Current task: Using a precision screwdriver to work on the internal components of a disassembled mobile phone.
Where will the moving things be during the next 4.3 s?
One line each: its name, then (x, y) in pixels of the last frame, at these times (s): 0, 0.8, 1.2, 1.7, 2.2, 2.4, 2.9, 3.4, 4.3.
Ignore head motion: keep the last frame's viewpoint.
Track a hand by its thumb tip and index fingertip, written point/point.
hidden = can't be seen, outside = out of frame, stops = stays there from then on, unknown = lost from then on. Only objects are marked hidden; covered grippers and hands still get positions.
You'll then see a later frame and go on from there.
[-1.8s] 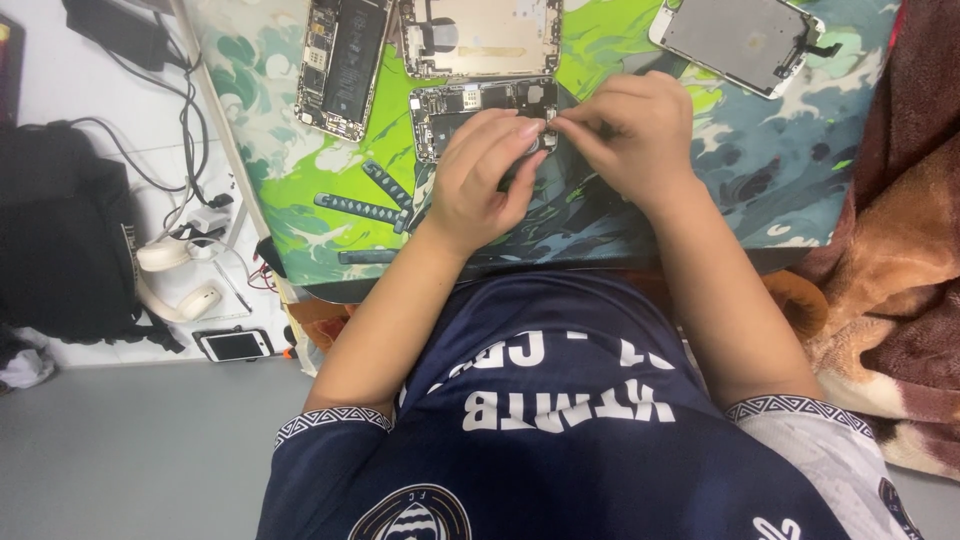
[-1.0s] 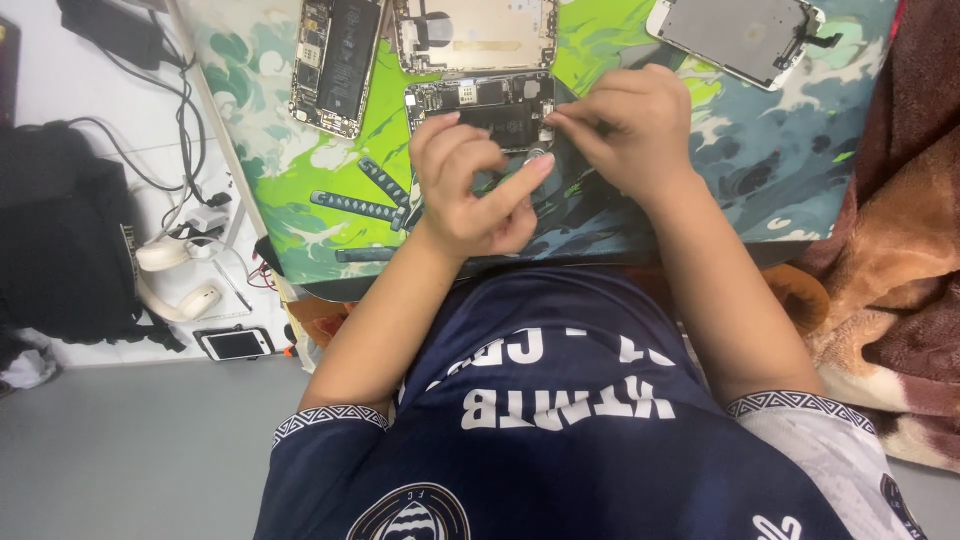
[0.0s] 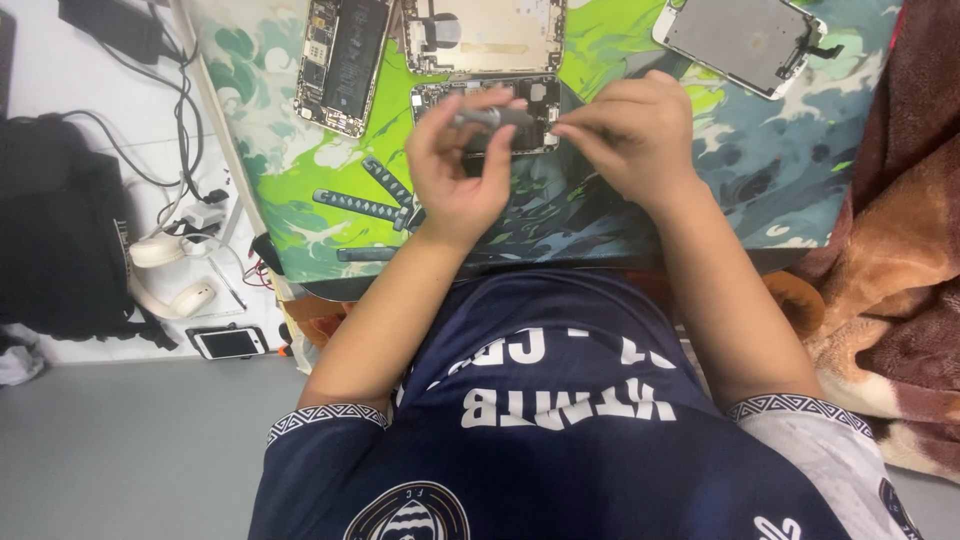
gray precision screwdriver: (492, 117) (359, 75) (386, 61) (456, 59) (433, 54) (412, 45) (404, 45) (407, 46) (423, 53)
left hand: (510, 128)/(460, 95) (363, 82)/(289, 66) (407, 75)/(336, 49) (476, 75)/(436, 39) (456, 64)/(389, 32) (426, 55)/(347, 28) (424, 53)/(348, 30) (422, 52)/(345, 29) (445, 66)/(378, 27)
right hand: (547, 125)/(567, 131) (487, 31)/(494, 33) (614, 53)/(614, 107) (579, 70)/(591, 108) (533, 84)/(553, 77) (494, 71)/(513, 49) (473, 66)/(491, 66) (490, 53)/(496, 48) (494, 62)/(494, 65)

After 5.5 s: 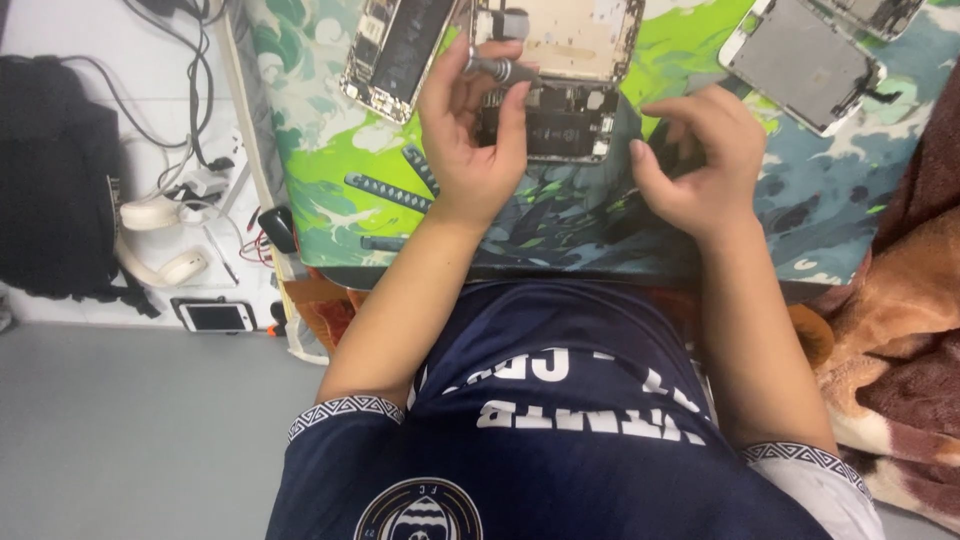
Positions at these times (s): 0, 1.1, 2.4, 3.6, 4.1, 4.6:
gray precision screwdriver: (499, 69) (559, 88) (600, 104) (486, 17) (512, 40) (501, 29)
left hand: (518, 88)/(464, 40) (563, 97)/(567, 67) (623, 98)/(617, 88) (502, 42)/outside (528, 66)/(490, 17) (520, 57)/(474, 3)
right hand: (640, 135)/(645, 119) (579, 169)/(628, 132) (584, 160)/(631, 132) (605, 136)/(628, 119) (548, 57)/(553, 59) (554, 58)/(555, 54)

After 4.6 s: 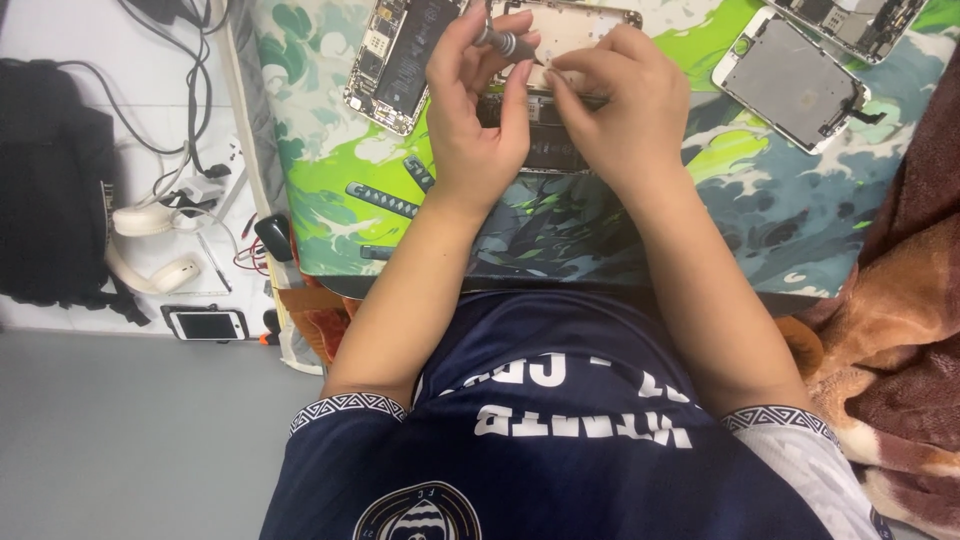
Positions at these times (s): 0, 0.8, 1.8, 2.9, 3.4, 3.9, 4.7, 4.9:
gray precision screwdriver: (507, 42) (531, 53) hidden (579, 113) (576, 106) (614, 114) (618, 125) (619, 128)
left hand: (524, 69)/(482, 17) (546, 76)/(514, 18) (603, 122)/(629, 106) (590, 126)/(587, 95) (585, 120)/(584, 83) (612, 117)/(628, 130) (605, 126)/(631, 138) (634, 142)/(628, 131)
right hand: (556, 72)/(557, 67) (627, 94)/(625, 83) (620, 102)/(610, 105) (639, 121)/(644, 123) (636, 123)/(641, 122) (623, 125)/(635, 127) stops

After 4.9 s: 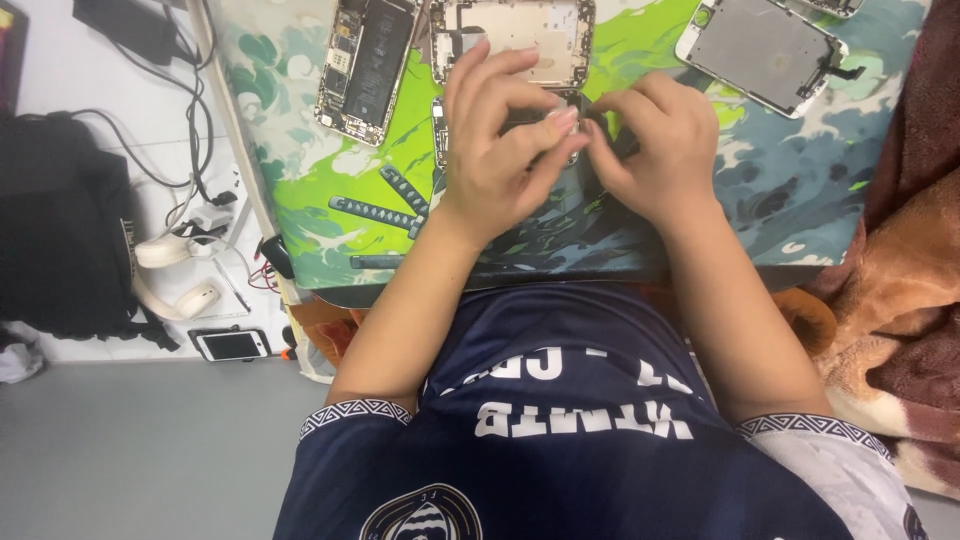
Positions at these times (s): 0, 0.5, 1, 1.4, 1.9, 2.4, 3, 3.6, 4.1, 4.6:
gray precision screwdriver: (564, 120) (470, 50) (485, 58) (575, 116) (565, 122) (572, 124) (517, 105) (555, 116) stops
left hand: (584, 131)/(571, 122) (483, 68)/(449, 24) (496, 76)/(462, 35) (582, 131)/(573, 108) (584, 137)/(567, 107) (589, 139)/(574, 112) (541, 121)/(500, 77) (574, 128)/(559, 94) stops
right hand: (589, 113)/(597, 113) (586, 115)/(595, 116) (587, 115)/(594, 118) (586, 120)/(592, 116) (590, 119)/(592, 121) (594, 119)/(594, 126) (575, 162)/(588, 107) (560, 150)/(591, 131) stops

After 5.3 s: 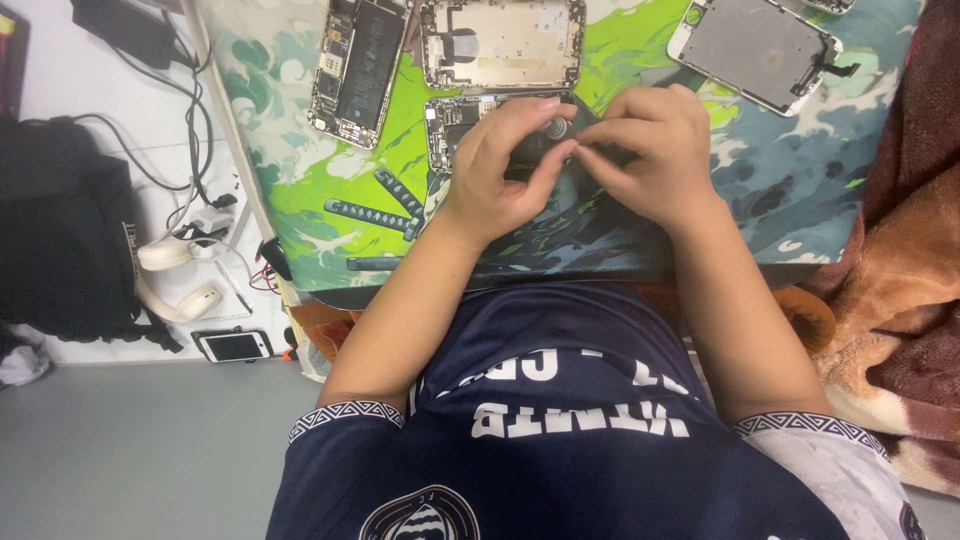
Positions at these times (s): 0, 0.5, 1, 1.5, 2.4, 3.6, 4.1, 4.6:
gray precision screwdriver: (554, 131) (563, 139) (568, 139) (550, 123) (562, 126) (588, 129) (730, 314) (502, 47)
left hand: (574, 144)/(556, 108) (579, 150)/(567, 128) (578, 151)/(570, 131) (564, 131)/(554, 104) (578, 146)/(585, 122) (598, 155)/(620, 125) (719, 327)/(761, 301) (527, 69)/(468, 8)
right hand: (569, 135)/(581, 142) (574, 133)/(583, 142) (576, 132)/(587, 140) (551, 173)/(595, 139) (572, 147)/(600, 136) (556, 168)/(584, 128) (583, 114)/(598, 127) (586, 119)/(595, 136)

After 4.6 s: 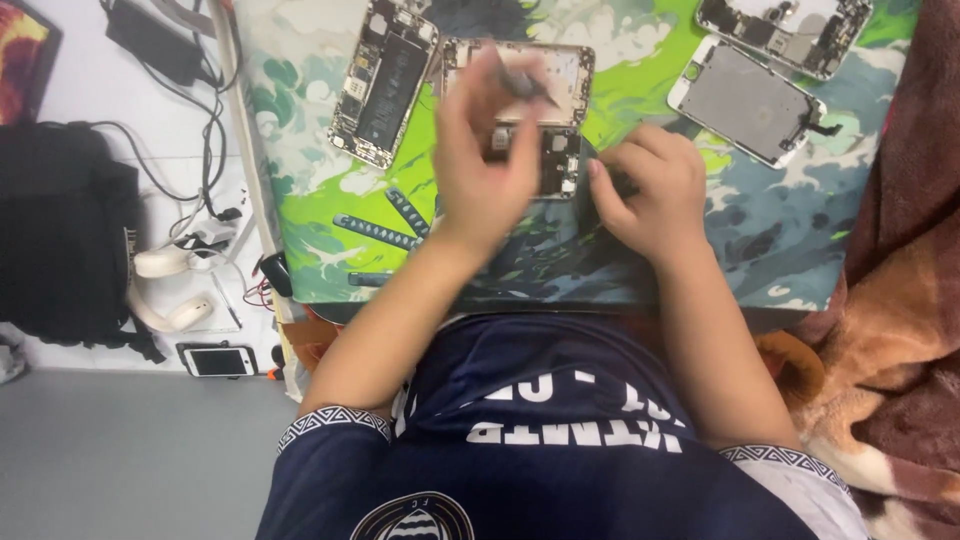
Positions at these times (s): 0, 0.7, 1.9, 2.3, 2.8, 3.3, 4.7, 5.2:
gray precision screwdriver: (521, 84) (523, 54) (597, 146) (561, 124) (564, 128) (567, 127) (571, 131) (572, 134)
left hand: (541, 107)/(493, 48) (547, 84)/(500, 7) (594, 152)/(640, 144) (577, 140)/(567, 99) (575, 142)/(575, 102) (576, 144)/(581, 102) (579, 147)/(594, 102) (579, 151)/(594, 107)
right hand: (592, 157)/(599, 173) (581, 152)/(592, 142) (599, 148)/(609, 160) (582, 155)/(591, 139) (559, 195)/(591, 166) stops

